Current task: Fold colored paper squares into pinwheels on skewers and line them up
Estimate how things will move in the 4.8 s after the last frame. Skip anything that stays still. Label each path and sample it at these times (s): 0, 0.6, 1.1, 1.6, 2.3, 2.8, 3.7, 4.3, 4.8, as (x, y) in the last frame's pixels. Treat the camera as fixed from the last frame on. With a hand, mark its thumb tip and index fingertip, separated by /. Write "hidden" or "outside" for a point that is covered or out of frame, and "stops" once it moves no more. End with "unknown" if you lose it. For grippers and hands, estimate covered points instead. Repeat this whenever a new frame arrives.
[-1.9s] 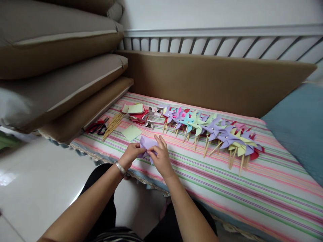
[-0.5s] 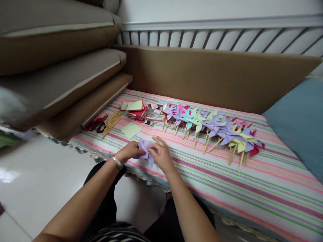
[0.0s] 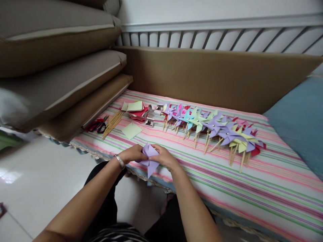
purple paper pinwheel: (150, 158) (152, 149) (145, 148) (140, 144) (145, 147) (146, 148) (135, 107) (141, 115) (151, 126)
left hand: (148, 159)/(148, 160) (151, 150)/(150, 150) unknown
right hand: (150, 158)/(148, 147) (152, 148)/(154, 143) (152, 148)/(154, 140) (147, 152)/(143, 151) (149, 149)/(148, 150) (150, 149)/(149, 149) (156, 130)/(154, 129) (153, 121)/(151, 118) (159, 123)/(164, 114)

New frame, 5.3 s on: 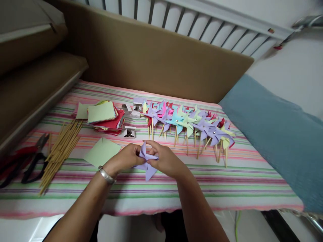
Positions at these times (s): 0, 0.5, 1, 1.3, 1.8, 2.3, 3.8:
purple paper pinwheel: (148, 160) (148, 145) (142, 143) (122, 134) (122, 136) (125, 137) (137, 143)
left hand: (145, 162)/(148, 163) (145, 142)/(142, 134) (144, 141)/(144, 138) (124, 132)/(124, 130) (124, 134)/(125, 133) (128, 135)/(127, 133) (140, 144)/(140, 142)
right hand: (152, 160)/(142, 142) (150, 144)/(155, 127) (144, 142)/(152, 127) (143, 145)/(141, 133) (139, 148)/(132, 145) (138, 148)/(134, 147) (143, 145)/(141, 146)

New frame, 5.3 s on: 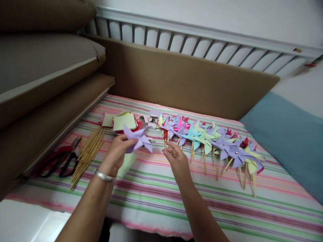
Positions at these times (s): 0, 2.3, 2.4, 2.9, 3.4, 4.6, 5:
purple paper pinwheel: (138, 138) (123, 132) (122, 132) (128, 134) (134, 136) (134, 137) (150, 142)
left hand: (141, 140)/(139, 137) (124, 133)/(123, 129) (124, 133)/(122, 129) (130, 134)/(128, 131) (136, 136)/(135, 134) (136, 137)/(135, 134) (153, 143)/(150, 141)
right hand: (163, 149)/(164, 142) (146, 141)/(146, 141) (148, 142)/(147, 143) (152, 162)/(148, 163) (147, 166)/(144, 166) (149, 158)/(146, 160) (166, 151)/(163, 152)

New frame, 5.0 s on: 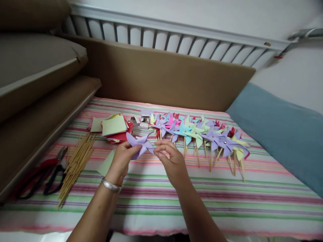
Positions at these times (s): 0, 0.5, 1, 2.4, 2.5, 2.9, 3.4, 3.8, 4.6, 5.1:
purple paper pinwheel: (141, 145) (153, 149) (150, 149) (153, 153) (153, 153) (154, 153) (154, 153) (154, 153) (154, 154) (145, 147)
left hand: (144, 145)/(142, 143) (159, 150)/(157, 147) (156, 150)/(155, 147) (159, 153)/(157, 150) (158, 153)/(158, 150) (159, 152)/(158, 148) (159, 153)/(158, 149) (159, 153)/(157, 149) (159, 153)/(159, 150) (145, 146)/(144, 144)
right hand: (158, 152)/(155, 153) (159, 152)/(157, 153) (158, 152)/(156, 153) (157, 153)/(159, 155) (158, 153)/(159, 154) (158, 153)/(159, 154) (158, 152)/(159, 154) (157, 152)/(158, 154) (158, 152)/(160, 145) (162, 147)/(171, 133)

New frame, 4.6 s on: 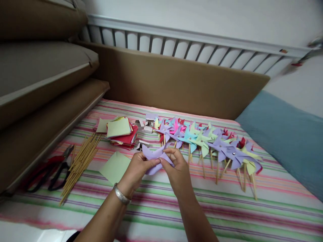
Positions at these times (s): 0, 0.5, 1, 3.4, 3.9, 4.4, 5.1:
purple paper pinwheel: (156, 159) (148, 151) (90, 130) (41, 135) (132, 154) (170, 172) (166, 170)
wooden skewer: (73, 155) hidden hidden hidden (160, 169) (189, 163) (180, 163)
left hand: (162, 159)/(162, 155) (148, 150)/(147, 148) (96, 130)/(92, 130) (51, 136)/(48, 129) (135, 155)/(134, 151) (170, 170)/(169, 171) (166, 166)/(167, 165)
right hand: (160, 157)/(163, 151) (165, 153)/(176, 138) (157, 156)/(157, 149) unknown

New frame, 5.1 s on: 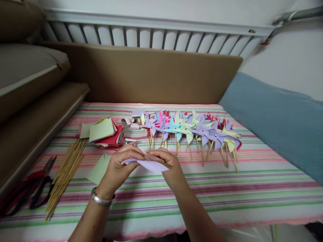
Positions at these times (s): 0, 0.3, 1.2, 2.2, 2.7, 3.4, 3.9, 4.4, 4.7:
purple paper pinwheel: (146, 165) (147, 165) (148, 163) (139, 159) (142, 157) (138, 153) (143, 136) (152, 128) (154, 126)
wooden skewer: (150, 157) (150, 157) (147, 157) hidden hidden hidden (151, 152) (156, 144) (157, 143)
small metal thumbtack: hidden hidden hidden hidden hidden hidden (143, 136) (152, 128) (154, 126)
right hand: (150, 156)/(146, 154) (150, 156)/(145, 153) (151, 160)/(146, 155) (151, 158)/(144, 152) (149, 159)/(144, 152) (151, 160)/(145, 155) (154, 159)/(153, 161) (157, 150)/(156, 153) (158, 149)/(157, 151)

